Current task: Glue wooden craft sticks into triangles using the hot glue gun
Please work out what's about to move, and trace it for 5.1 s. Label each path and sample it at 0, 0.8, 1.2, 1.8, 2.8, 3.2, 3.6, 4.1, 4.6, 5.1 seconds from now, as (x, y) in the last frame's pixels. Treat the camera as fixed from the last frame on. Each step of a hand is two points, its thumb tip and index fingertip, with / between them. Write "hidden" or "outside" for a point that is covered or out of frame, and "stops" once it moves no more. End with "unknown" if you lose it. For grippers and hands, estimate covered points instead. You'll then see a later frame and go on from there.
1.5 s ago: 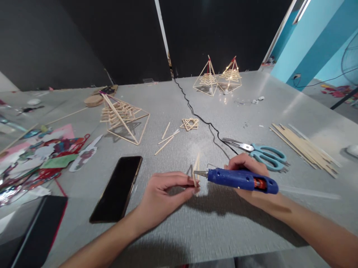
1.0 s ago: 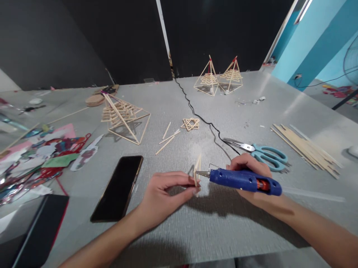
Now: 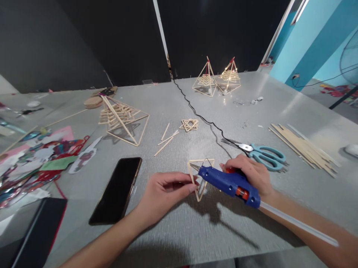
blue hot glue gun: (229, 185) (239, 160) (231, 170) (227, 172) (227, 173) (227, 173) (228, 176) stops
wooden stick triangle: (200, 174) (178, 191) (185, 197) (184, 198) (185, 199) (183, 198) (184, 199) (199, 192) (210, 186) (210, 189)
left hand: (199, 189)/(197, 185) (195, 181)/(197, 178) (198, 184)/(200, 181) (199, 187)/(200, 183) (199, 186)/(200, 183) (199, 187)/(200, 183) (199, 187)/(199, 183) (200, 187)/(199, 186) (201, 188)/(199, 189) (202, 189)/(200, 190)
right hand: (227, 175)/(225, 172) (225, 163)/(230, 162) (221, 171)/(225, 167) (221, 175)/(223, 170) (225, 176)/(224, 172) (226, 176)/(225, 171) (229, 178)/(226, 171) (228, 179)/(225, 172) (225, 179)/(223, 173) (225, 182)/(222, 173)

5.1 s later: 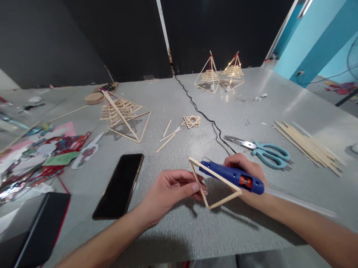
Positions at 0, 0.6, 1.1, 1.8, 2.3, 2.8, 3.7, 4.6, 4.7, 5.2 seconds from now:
blue hot glue gun: (231, 176) (231, 174) (235, 170) (236, 175) (233, 139) (238, 140) (250, 141) (251, 137) (250, 139) (236, 144)
wooden stick triangle: (213, 186) (206, 191) (180, 194) (181, 198) (179, 198) (208, 180) (205, 172) (208, 154) (206, 156) (197, 178)
left hand: (205, 186)/(203, 187) (204, 185)/(203, 183) (203, 188)/(204, 182) (205, 195)/(206, 190) (203, 195)/(204, 190) (200, 183)/(200, 179) (200, 180)/(194, 178) (207, 187)/(206, 175) (205, 185)/(206, 172) (185, 172)/(193, 160)
right hand: (228, 179)/(225, 170) (228, 177)/(227, 169) (230, 175)/(229, 166) (231, 178)/(229, 169) (229, 150)/(234, 143) unknown

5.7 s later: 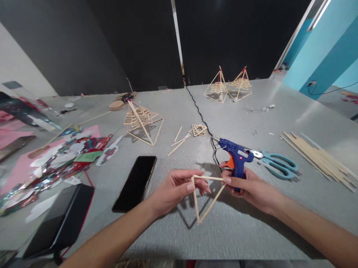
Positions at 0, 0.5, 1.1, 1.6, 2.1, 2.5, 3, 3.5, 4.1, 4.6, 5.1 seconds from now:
blue hot glue gun: (235, 154) (236, 154) (246, 151) (250, 150) (243, 171) (243, 174) stops
wooden stick triangle: (205, 193) (204, 190) (206, 169) (199, 167) (195, 170) (195, 169) (198, 169) (201, 169) (201, 169) (188, 158) (183, 152)
left hand: (195, 188)/(202, 175) (194, 185)/(201, 172) (210, 189)/(215, 180) (204, 186)/(211, 181) (191, 181)/(202, 179) (192, 181)/(199, 181) (193, 184)/(200, 182) (193, 183)/(199, 185) (192, 183)/(198, 184) (189, 174)/(194, 176) (184, 165)/(188, 167)
right hand: (223, 178)/(220, 168) (223, 179)/(220, 169) (228, 168)/(226, 163) (231, 159)/(230, 160) (229, 175)/(235, 169) (237, 177)/(235, 170) (239, 180)/(234, 172) (239, 178)/(235, 173) (241, 180)/(236, 174) stops

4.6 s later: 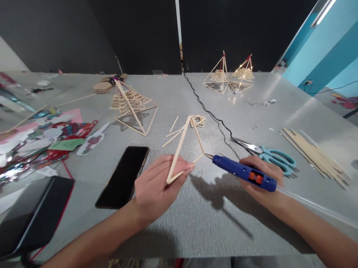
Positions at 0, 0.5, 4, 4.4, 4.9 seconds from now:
wooden stick triangle: (187, 151) (181, 143) (198, 198) stops
left hand: (188, 169)/(194, 171) (182, 158)/(187, 161) (190, 171)/(195, 180) (194, 176)/(199, 182) (193, 177)/(201, 183)
right hand: (243, 174)/(239, 169) (244, 175)/(239, 169) (242, 179)/(240, 175) stops

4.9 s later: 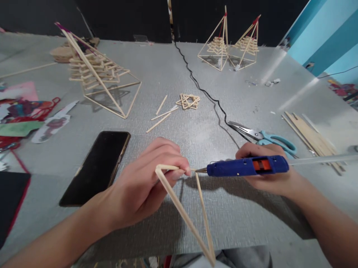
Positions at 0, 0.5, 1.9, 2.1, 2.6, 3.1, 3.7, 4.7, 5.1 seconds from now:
blue hot glue gun: (246, 167) (251, 156) (249, 165) (251, 163) (247, 162) (260, 168) (249, 173) (248, 175) (249, 177)
wooden stick triangle: (189, 203) (181, 207) (175, 207) (167, 208) (178, 141) (180, 136) (182, 138) (177, 143) (177, 144)
left hand: (180, 172)/(191, 179) (178, 168)/(183, 179) (173, 165)/(182, 179) (171, 164)/(178, 178) (170, 142)/(170, 153) (176, 148)/(177, 155) (180, 150)/(180, 158) (175, 140)/(173, 152) (176, 140)/(172, 157)
right hand: (243, 170)/(241, 166) (238, 161)/(240, 156) (236, 167)/(239, 164) (236, 165)/(240, 163) (236, 165)/(240, 162) (248, 165)/(245, 162) (245, 169)/(240, 164) (242, 172)/(238, 166) (240, 174)/(238, 167)

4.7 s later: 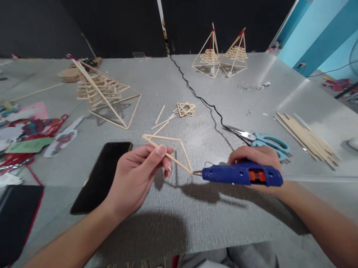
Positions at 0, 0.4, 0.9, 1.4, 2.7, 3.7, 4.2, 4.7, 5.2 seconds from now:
blue hot glue gun: (241, 175) (242, 177) (251, 172) (240, 181) (237, 183) (237, 180) (241, 179) (243, 177) (244, 176)
wooden stick triangle: (172, 150) (172, 151) (175, 153) (184, 161) (185, 160) (182, 158) (186, 154) (188, 148) (181, 142)
left hand: (170, 148)/(170, 158) (170, 148)/(170, 163) (172, 148)/(167, 168) (179, 161)/(172, 185) (179, 158)/(181, 172) (176, 156)/(175, 172) (176, 147)/(174, 162) (176, 147)/(175, 161) (174, 147)/(178, 159)
right hand: (235, 173)/(231, 167) (233, 175)/(231, 168) (236, 169)/(235, 168) (232, 176)/(233, 176) (231, 181)/(230, 178) (231, 177)/(230, 174) (232, 178)/(227, 174) (231, 177)/(226, 171) (226, 174)/(225, 172)

